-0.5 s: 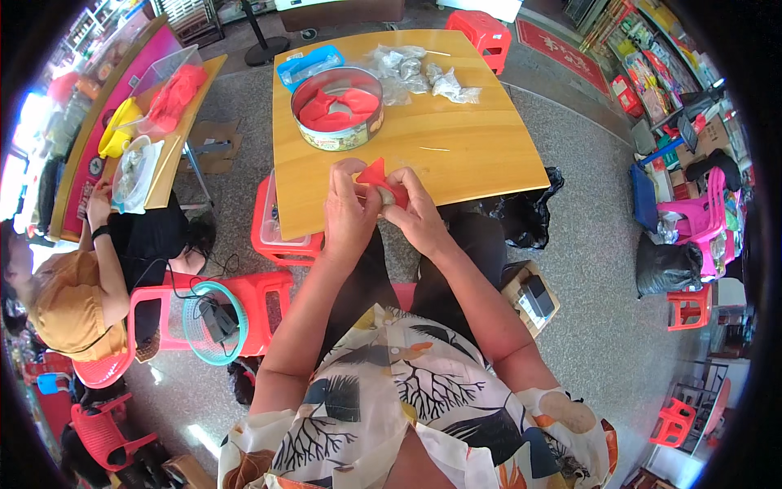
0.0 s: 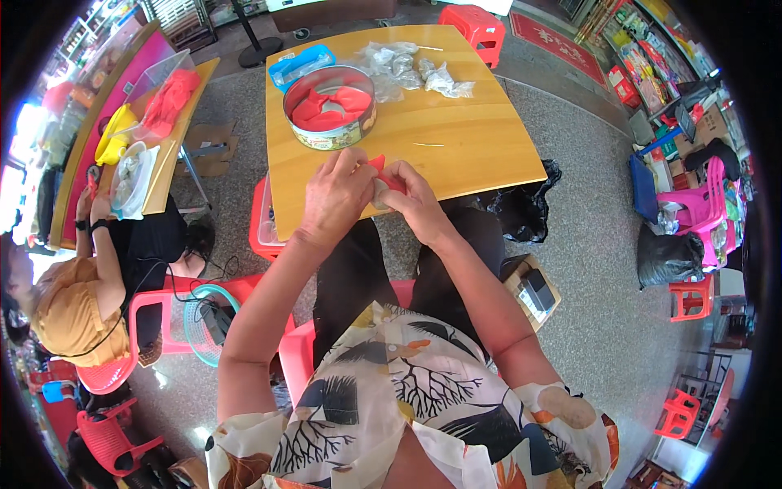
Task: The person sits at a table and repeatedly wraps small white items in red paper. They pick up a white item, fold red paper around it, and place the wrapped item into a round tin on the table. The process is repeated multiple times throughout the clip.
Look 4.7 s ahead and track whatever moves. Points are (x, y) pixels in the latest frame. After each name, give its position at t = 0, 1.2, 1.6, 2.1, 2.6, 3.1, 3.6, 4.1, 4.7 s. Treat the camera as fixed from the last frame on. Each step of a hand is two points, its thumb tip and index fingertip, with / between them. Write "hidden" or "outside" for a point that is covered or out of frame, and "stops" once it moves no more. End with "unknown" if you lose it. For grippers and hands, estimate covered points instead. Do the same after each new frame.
red paper wrapper: (385, 176) (387, 183) (396, 189) (390, 191) (381, 199) (391, 206) (387, 209) (387, 211) (379, 208)
left hand: (369, 182)/(369, 175) (372, 187)/(371, 182) (378, 196)/(375, 190) (373, 196)/(370, 191) (371, 197)/(367, 195) (373, 216)/(377, 203) (375, 226)/(374, 209) (381, 228)/(372, 215) (374, 225)/(362, 219)
right hand: (380, 193)/(384, 185) (386, 195)/(385, 181) (389, 197)/(394, 181) (382, 195)/(387, 187) (383, 197)/(388, 193) (385, 212)/(388, 190) (392, 215)/(398, 196) (396, 208)/(398, 195) (386, 201)/(390, 191)

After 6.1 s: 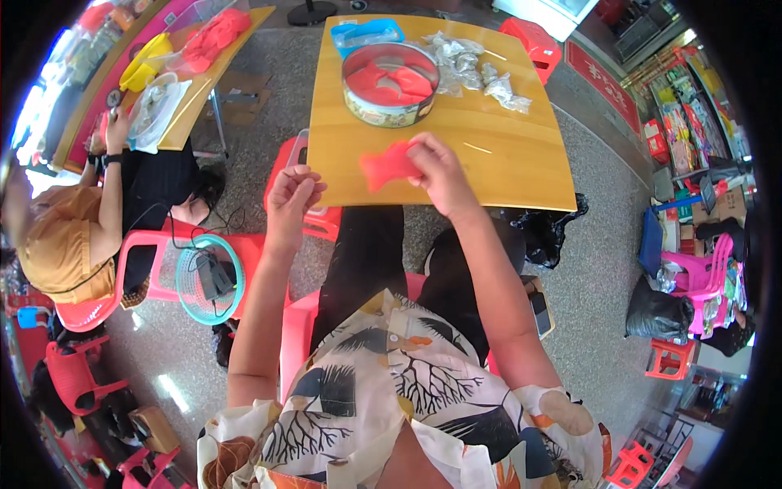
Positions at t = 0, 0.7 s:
red paper wrapper: (392, 165) (383, 204)
left hand: (309, 178)/(309, 168) (375, 211)/(377, 195)
right hand: (412, 147)/(408, 153) (392, 197)/(396, 187)

